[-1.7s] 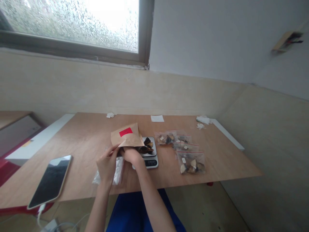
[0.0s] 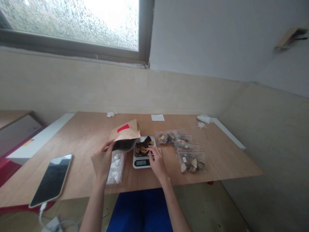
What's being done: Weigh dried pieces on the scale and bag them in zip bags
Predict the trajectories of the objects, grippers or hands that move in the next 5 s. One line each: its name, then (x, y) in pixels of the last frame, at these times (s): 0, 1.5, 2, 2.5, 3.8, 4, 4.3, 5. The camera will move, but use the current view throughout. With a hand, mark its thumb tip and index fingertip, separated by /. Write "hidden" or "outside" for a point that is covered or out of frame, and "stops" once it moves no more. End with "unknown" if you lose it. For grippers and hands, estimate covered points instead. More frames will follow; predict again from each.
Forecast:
brown paper pouch with red label: (125, 134) (128, 137) (127, 137) (128, 135) (125, 132) (122, 124) stops
pale dried peel piece: hidden hidden hidden (145, 142) (152, 144) (152, 144) (152, 144) hidden
left hand: (113, 142)/(114, 141) (124, 148)/(125, 144) (121, 147)/(121, 143) (118, 137)/(118, 134) (115, 129)/(115, 127) (103, 121)/(97, 115) (111, 143)/(105, 141) (115, 153)/(117, 152)

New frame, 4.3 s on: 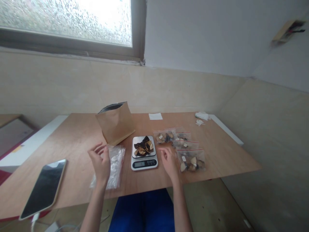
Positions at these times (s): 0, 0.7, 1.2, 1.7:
small brown dried peel sliver: hidden (147, 146) (161, 145) (163, 151)
left hand: (106, 146)/(100, 144) (111, 156)/(113, 154) (114, 161)/(116, 160) (123, 166)/(120, 166)
right hand: (163, 151)/(158, 150) (147, 147)/(148, 147) (162, 146)/(161, 147) (164, 154)/(162, 155)

